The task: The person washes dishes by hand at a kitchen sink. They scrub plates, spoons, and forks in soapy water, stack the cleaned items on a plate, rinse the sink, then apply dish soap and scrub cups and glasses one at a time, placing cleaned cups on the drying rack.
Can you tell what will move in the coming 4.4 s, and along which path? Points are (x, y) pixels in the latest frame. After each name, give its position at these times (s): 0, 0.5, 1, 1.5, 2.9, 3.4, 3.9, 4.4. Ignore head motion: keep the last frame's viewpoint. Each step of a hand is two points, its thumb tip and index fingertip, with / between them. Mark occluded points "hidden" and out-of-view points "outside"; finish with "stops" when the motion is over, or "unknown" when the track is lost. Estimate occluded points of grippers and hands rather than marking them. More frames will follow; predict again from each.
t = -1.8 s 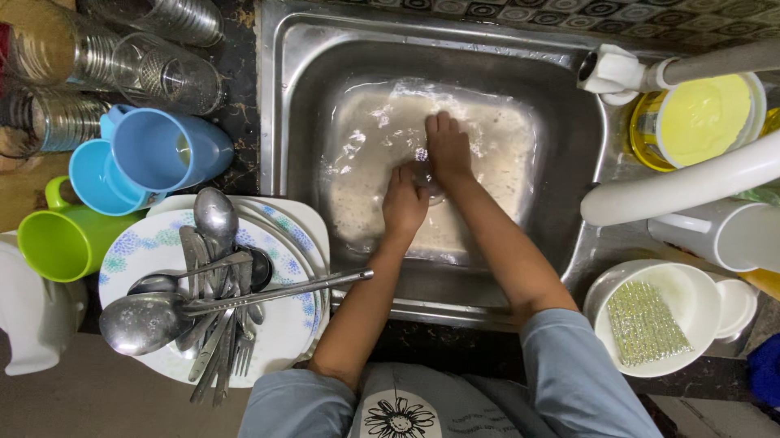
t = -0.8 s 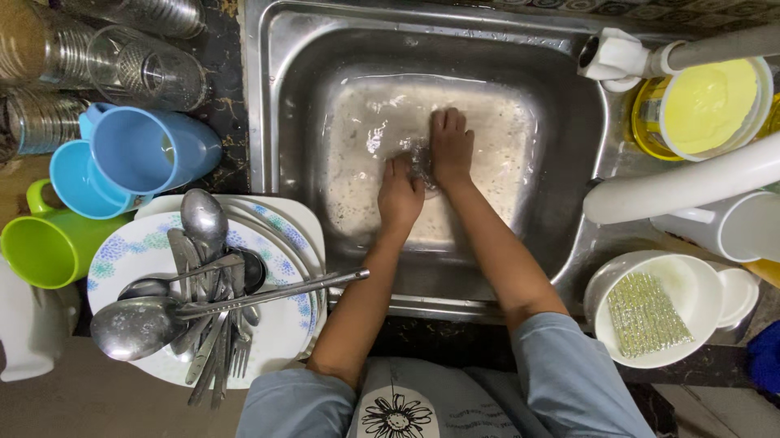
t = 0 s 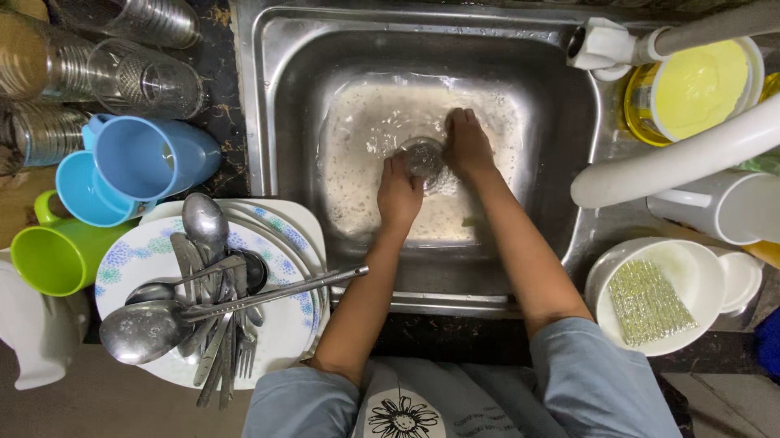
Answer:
left hand: (415, 177)/(404, 153) (419, 177)/(408, 154) (417, 174)/(406, 150) (419, 176)/(406, 153) (410, 175)/(400, 150) (405, 174)/(397, 151) (417, 206)/(403, 212) (410, 181)/(408, 162)
right hand: (449, 132)/(450, 121) (435, 137)/(429, 111) (432, 162)/(433, 120) (439, 144)/(440, 115) (419, 178)/(423, 171) (415, 170)/(416, 167) (422, 169)/(424, 165) (435, 155)/(430, 149)

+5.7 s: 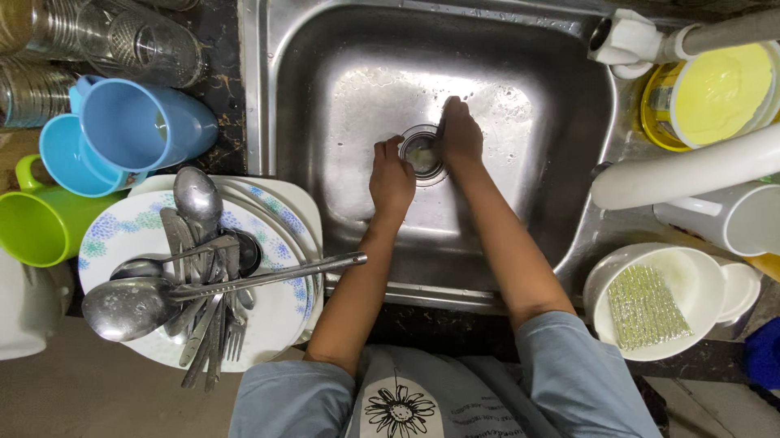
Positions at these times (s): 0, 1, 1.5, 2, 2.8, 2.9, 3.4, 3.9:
round metal sink strainer: (422, 153) (432, 170) (442, 209) (438, 213) (756, 384) (773, 397) outside outside
left hand: (402, 162)/(400, 137) (421, 174)/(407, 152) (420, 247)/(410, 214) (414, 240)/(398, 205) outside/(770, 365) outside outside outside
right hand: (436, 139)/(450, 112) (448, 175)/(462, 173) (457, 225)/(466, 222) (452, 231)/(462, 230) (768, 412)/(772, 409) outside outside outside

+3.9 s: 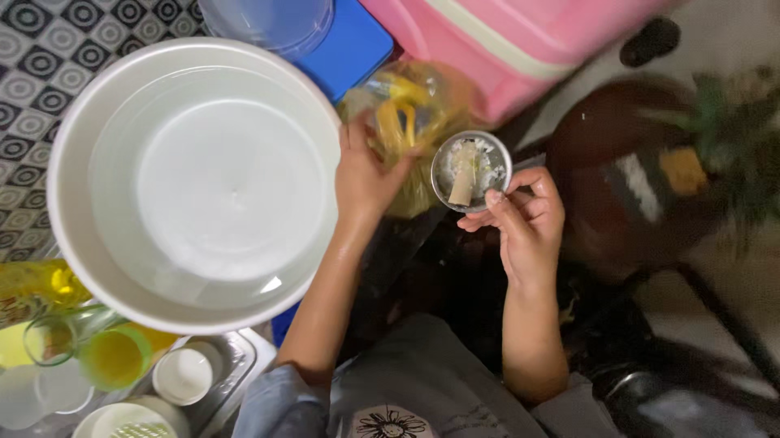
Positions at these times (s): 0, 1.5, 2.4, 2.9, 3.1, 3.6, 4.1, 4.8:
round metal sink strainer: (470, 172) (405, 223) (414, 206) (446, 189) (457, 186) (462, 279) (370, 371) outside
yellow plastic bag: (405, 128) (417, 161) (428, 163) (419, 149) (429, 150) (445, 162) (486, 122) (486, 122)
left hand: (408, 148)/(371, 121) (428, 310)/(374, 257) (389, 228)/(381, 221) (373, 223)/(395, 168) (389, 200)/(410, 169) (454, 209)/(442, 176) (308, 345)/(304, 331) outside
right hand: (494, 191)/(506, 187) (419, 194)/(424, 191) (438, 190)/(440, 175) (470, 156)/(478, 138) (477, 144)/(486, 129) (457, 226)/(456, 205) (318, 354)/(311, 339) outside

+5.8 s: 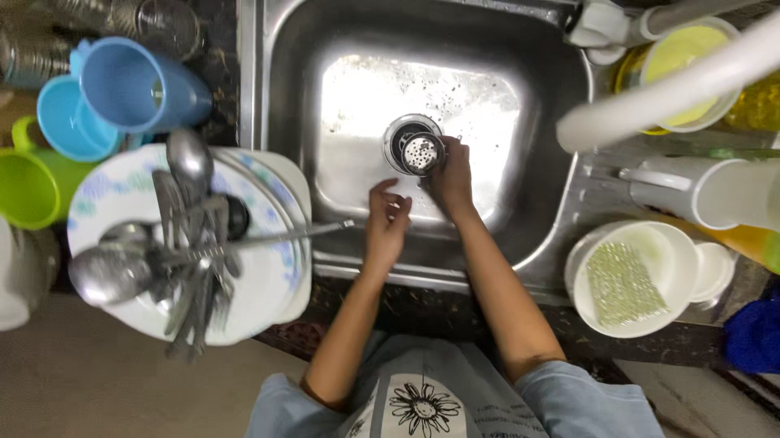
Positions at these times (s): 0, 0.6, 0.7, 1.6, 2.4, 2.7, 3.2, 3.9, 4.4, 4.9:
round metal sink strainer: (420, 152) (415, 136) stops
green and silver scouring pad: (623, 286) (623, 286) (623, 286) (642, 256) (633, 267) (779, 236) outside (657, 214) (662, 282) (680, 278)
tub of yellow dishwashing paste: (686, 73) (686, 73) (686, 73) (686, 73) (686, 73) (686, 73) (658, 94) (637, 230) (678, 269) (708, 277)
left hand: (411, 200)/(396, 180) (450, 191)/(445, 169) (492, 214)/(493, 189) (554, 273)/(560, 222) (593, 204)/(588, 208) (643, 105)/(624, 106) (602, 94)/(591, 104) (599, 205)/(598, 174) (639, 243)/(648, 215) (669, 259)/(672, 227)
right hand: (437, 160)/(442, 140) (493, 237)/(502, 212) (572, 261)/(578, 242) (606, 260)/(643, 224) (606, 266)/(627, 252) (726, 248)/(769, 194) (748, 200)/(776, 141) (628, 219)/(644, 186) (637, 294)/(631, 281) (653, 278)/(668, 253)

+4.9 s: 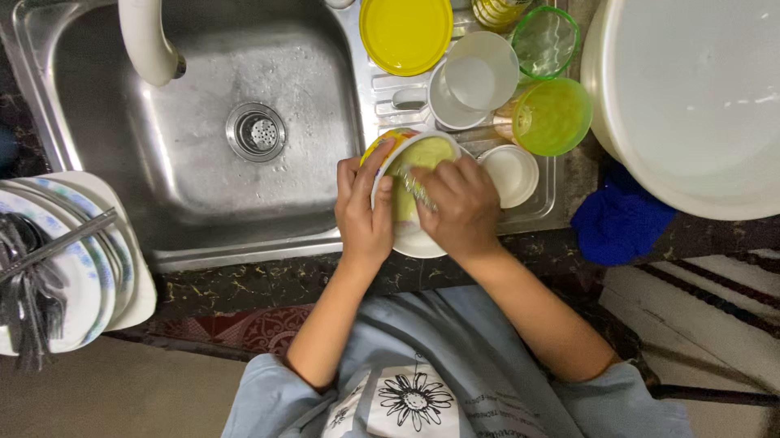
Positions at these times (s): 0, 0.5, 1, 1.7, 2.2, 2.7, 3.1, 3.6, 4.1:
green and silver scouring pad: (417, 189) (421, 173) (421, 201) (444, 192) (459, 192) (420, 209) (432, 191) (428, 192) (423, 193)
tub of yellow dishwashing paste: (414, 179) (414, 180) (418, 179) (407, 169) (422, 166) (417, 162) (381, 150) (367, 153) (364, 78)
left hand: (391, 174)/(388, 141) (385, 175)/(390, 141) (389, 174)/(390, 141) (396, 182)/(380, 146) (409, 179)/(396, 143) (418, 184)/(407, 146) (377, 171)/(352, 132) (331, 165)/(321, 128) (327, 91)/(333, 82)
right hand: (422, 197)/(413, 168) (417, 180)/(418, 148) (418, 226)/(409, 221) (437, 194)/(444, 178) (451, 194)/(452, 166) (416, 208)/(414, 194) (423, 187)/(440, 162) (424, 196)/(410, 173) (400, 187)/(396, 156)

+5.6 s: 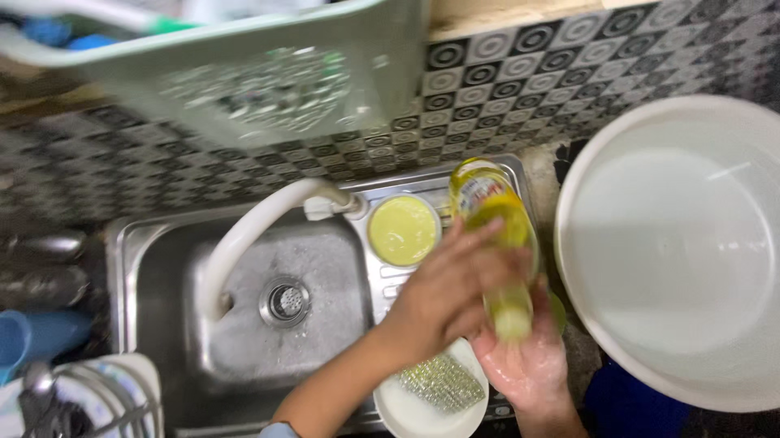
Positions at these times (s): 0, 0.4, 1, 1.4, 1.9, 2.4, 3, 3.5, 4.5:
yellow dish soap bottle: (494, 237) (469, 260) (451, 290) (459, 289) (483, 270) (516, 242) (478, 177) (487, 183) (487, 183)
frosted plastic tumbler: (446, 279) (446, 279) (446, 279) (446, 279) (446, 279) (446, 279) (446, 279) (446, 279) (416, 350)
left hand: (497, 310)/(512, 272) outside/(422, 406) (418, 383)/(409, 343) (416, 375)/(408, 346) (423, 366)/(414, 334) (440, 410)/(395, 305) (496, 194)/(497, 152) (517, 193)/(487, 122) (360, 350)/(405, 330)
right hand: (543, 290)/(501, 264) (471, 317)/(442, 285) (432, 368)/(447, 314) (434, 366)/(436, 333) (434, 363)/(443, 327) (477, 320)/(484, 273) (502, 217)/(453, 196) (551, 239)/(509, 212) (427, 412)/(429, 402)

